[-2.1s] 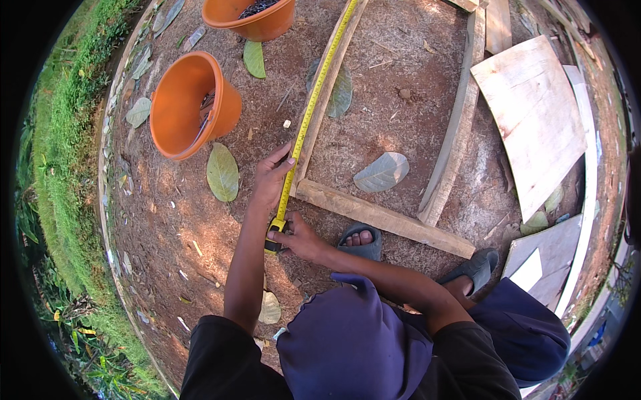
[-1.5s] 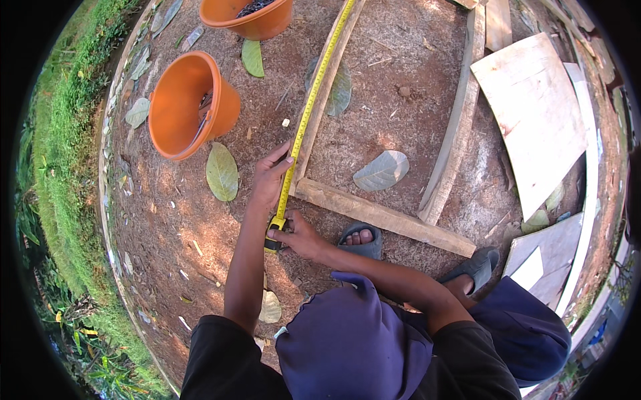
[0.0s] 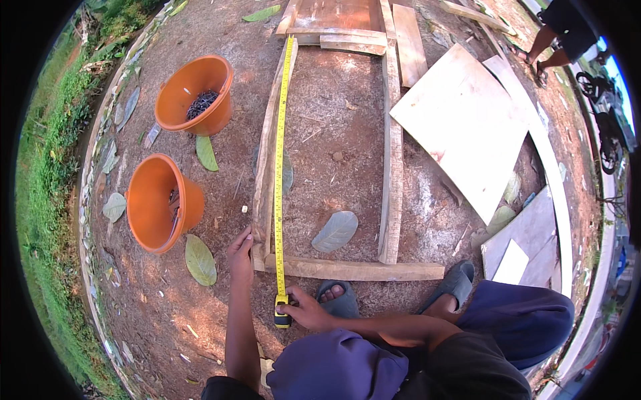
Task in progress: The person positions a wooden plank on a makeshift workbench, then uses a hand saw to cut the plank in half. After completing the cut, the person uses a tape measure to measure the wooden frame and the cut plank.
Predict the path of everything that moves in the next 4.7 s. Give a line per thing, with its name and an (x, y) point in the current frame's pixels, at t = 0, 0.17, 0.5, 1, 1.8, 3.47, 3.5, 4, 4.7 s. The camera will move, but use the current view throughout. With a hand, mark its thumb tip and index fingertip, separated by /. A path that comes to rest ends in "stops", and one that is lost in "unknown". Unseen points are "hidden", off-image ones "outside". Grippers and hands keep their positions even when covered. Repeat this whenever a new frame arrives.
yellow and black tape measure: (282, 312) (286, 313) (281, 313) (260, 310) (261, 308) (345, 254) (349, 246) (437, 192) (438, 173)
left hand: (251, 237)/(252, 226) (250, 237)/(251, 226) (254, 238)/(254, 226) (242, 231)/(257, 225) (262, 240)/(258, 222) (253, 239)/(251, 225) (251, 238)/(248, 224) (249, 233)/(245, 220) (369, 133)/(362, 124)
right hand: (278, 307)/(281, 296) (281, 309)/(284, 299) (277, 306)/(279, 294) (256, 303)/(263, 294) (257, 302)/(263, 292) (339, 234)/(335, 242) (343, 226)/(338, 237) (424, 176)/(420, 177) (429, 161)/(426, 161)

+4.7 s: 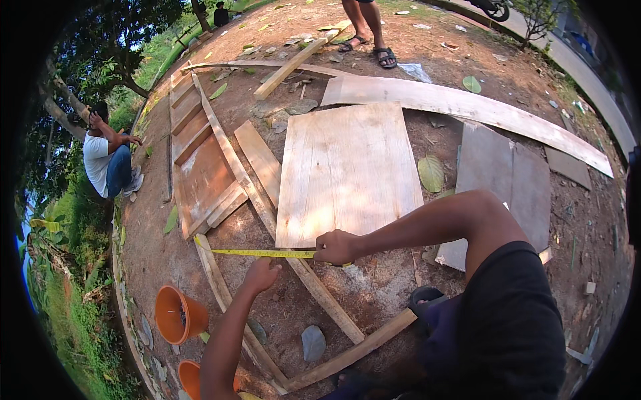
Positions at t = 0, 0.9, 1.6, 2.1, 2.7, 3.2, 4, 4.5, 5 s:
yellow and black tape measure: (335, 257) (312, 226) (327, 228) (317, 261) (280, 290) (283, 289) (319, 283) (406, 275) (460, 234)
left hand: (278, 267)/(272, 262) (295, 227)/(288, 226) (295, 220)/(285, 225) (230, 254)/(235, 252) (205, 242)/(209, 239) (198, 249)/(201, 245) (205, 233)/(213, 232) (286, 208)/(287, 217) (288, 219)/(281, 221)
right hand: (315, 262)/(323, 255) (303, 241)/(309, 225) (303, 232)/(316, 222) (306, 274)/(314, 248) (265, 301)/(277, 274) (268, 298)/(279, 275) (303, 285)/(310, 274) (395, 261)/(394, 264) (453, 215)/(450, 221)

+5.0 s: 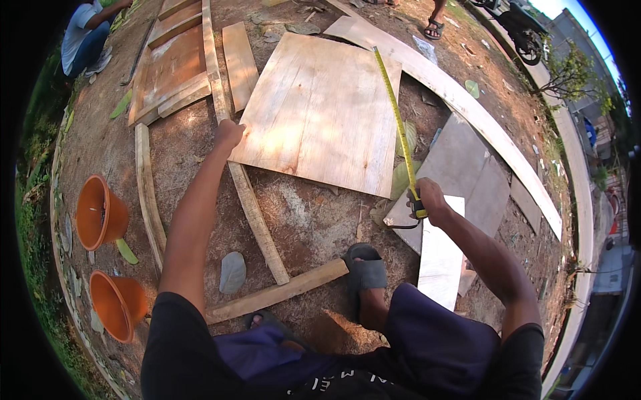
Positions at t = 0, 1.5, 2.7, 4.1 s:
yellow and black tape measure: (418, 205) (353, 184) (350, 169) (361, 243)
square light plywood sheet: (320, 112) (242, 172) stops
left hand: (245, 127)/(236, 129) (156, 209)/(161, 215) stops
right hand: (417, 185)/(412, 189) (337, 183)/(337, 188) (330, 161)/(333, 166) (343, 243)/(342, 241)

